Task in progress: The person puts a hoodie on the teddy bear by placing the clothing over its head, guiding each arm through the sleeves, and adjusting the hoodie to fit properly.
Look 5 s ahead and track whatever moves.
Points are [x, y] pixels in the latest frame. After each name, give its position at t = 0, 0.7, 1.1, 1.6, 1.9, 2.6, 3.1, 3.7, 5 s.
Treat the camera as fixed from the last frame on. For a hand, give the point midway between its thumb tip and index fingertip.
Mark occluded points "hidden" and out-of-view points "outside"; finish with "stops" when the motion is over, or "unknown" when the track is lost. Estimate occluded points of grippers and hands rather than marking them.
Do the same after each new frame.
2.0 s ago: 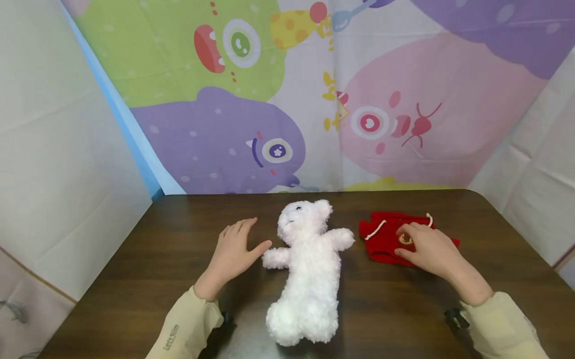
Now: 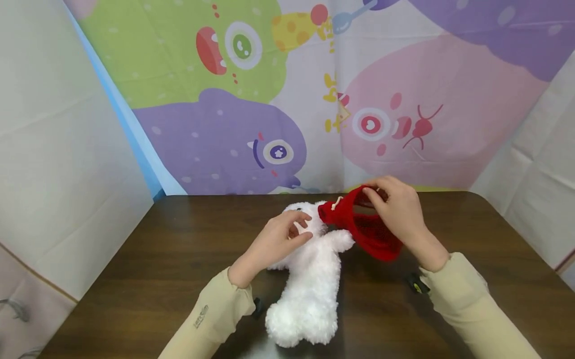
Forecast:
white teddy bear: [312, 273] [312, 273] [312, 273] [312, 273] [312, 273] [312, 273] [314, 271] [321, 273] [325, 286]
small red hoodie: [367, 223] [338, 229] [327, 220] [324, 210] [314, 198] [294, 181] [300, 209] [309, 210] [313, 202]
left hand: [308, 225] [309, 213] [296, 204] [289, 198] [278, 192] [261, 186] [272, 226] [284, 222] [289, 208]
right hand: [357, 188] [319, 215] [344, 216] [352, 202] [341, 191] [319, 191] [322, 215] [332, 220] [337, 206]

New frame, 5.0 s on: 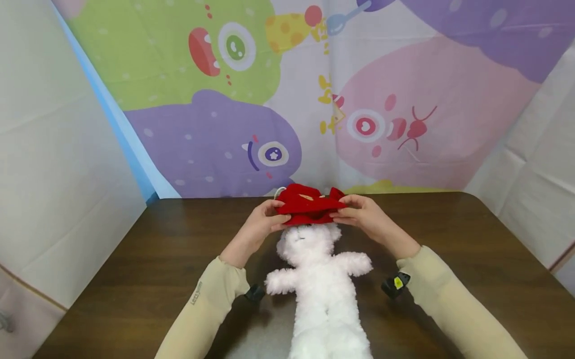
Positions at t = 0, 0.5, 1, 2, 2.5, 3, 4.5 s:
white teddy bear: [322, 289] [318, 290] [318, 290] [319, 289] [324, 283] [326, 279] [336, 276]
left hand: [285, 210] [282, 208] [281, 203] [289, 232] [297, 227] [296, 224] [299, 220]
right hand: [333, 208] [324, 210] [317, 210] [323, 224] [328, 222] [328, 226] [325, 226]

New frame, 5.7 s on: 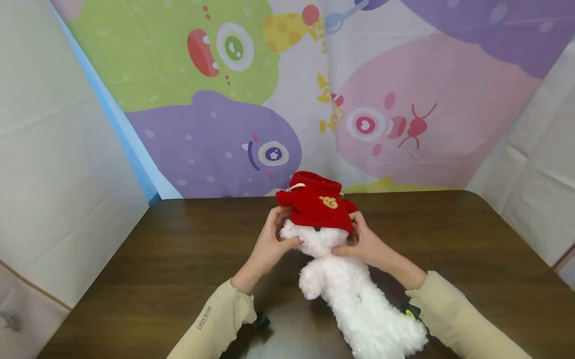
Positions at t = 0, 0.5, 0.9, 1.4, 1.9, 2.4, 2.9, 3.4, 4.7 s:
white teddy bear: [343, 284] [335, 277] [333, 276] [333, 272] [326, 275] [326, 276] [328, 276] [327, 278] [341, 279]
small red hoodie: [317, 203] [318, 207] [323, 208] [325, 205] [321, 210] [320, 214] [316, 214] [317, 216] [321, 228]
left hand: [293, 221] [294, 226] [298, 229] [302, 223] [304, 217] [303, 228] [302, 223] [308, 220] [297, 226]
right hand: [332, 232] [332, 229] [336, 228] [337, 228] [331, 233] [336, 234] [327, 217] [322, 223] [335, 231]

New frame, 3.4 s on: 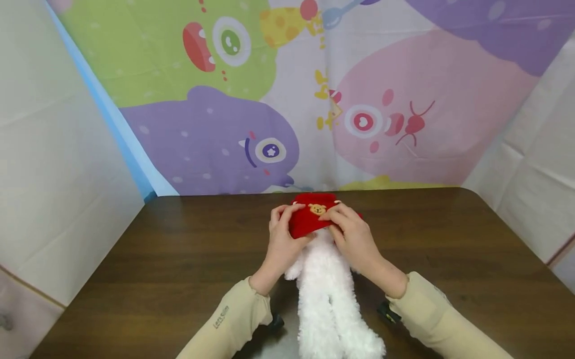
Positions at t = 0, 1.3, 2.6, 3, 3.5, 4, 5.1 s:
white teddy bear: [324, 275] [338, 277] [328, 279] [332, 277] [328, 273] [326, 276] [320, 276]
small red hoodie: [314, 213] [319, 225] [320, 225] [322, 223] [326, 224] stops
left hand: [306, 218] [295, 224] [290, 229] [294, 233] [303, 226] [305, 221] [305, 220]
right hand: [320, 221] [333, 229] [334, 227] [335, 226] [341, 224] [334, 221] [335, 224]

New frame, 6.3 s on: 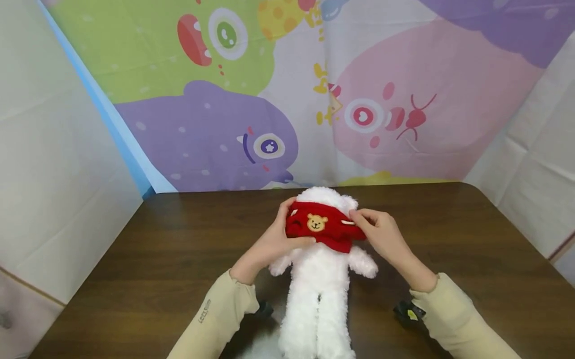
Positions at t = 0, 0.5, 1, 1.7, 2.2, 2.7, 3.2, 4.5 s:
small red hoodie: [322, 225] [321, 228] [321, 229] [324, 228] [327, 223] [329, 226] [330, 230] [328, 246]
left hand: [302, 215] [293, 212] [295, 214] [289, 220] [297, 218] [313, 224] [311, 231] [308, 235]
right hand: [341, 217] [339, 219] [335, 222] [335, 220] [337, 216] [337, 220] [336, 224] [334, 232]

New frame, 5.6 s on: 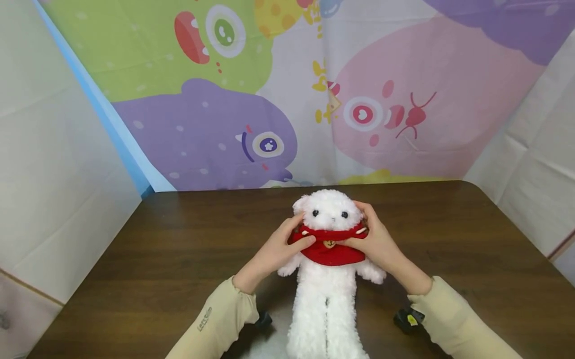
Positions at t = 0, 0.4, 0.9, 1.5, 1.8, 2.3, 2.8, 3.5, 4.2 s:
left hand: [308, 224] [307, 223] [306, 221] [304, 222] [300, 224] [293, 244] [301, 246] [299, 256] [305, 258]
right hand: [339, 218] [337, 220] [332, 218] [337, 219] [338, 220] [346, 235] [345, 252] [344, 262] [345, 261]

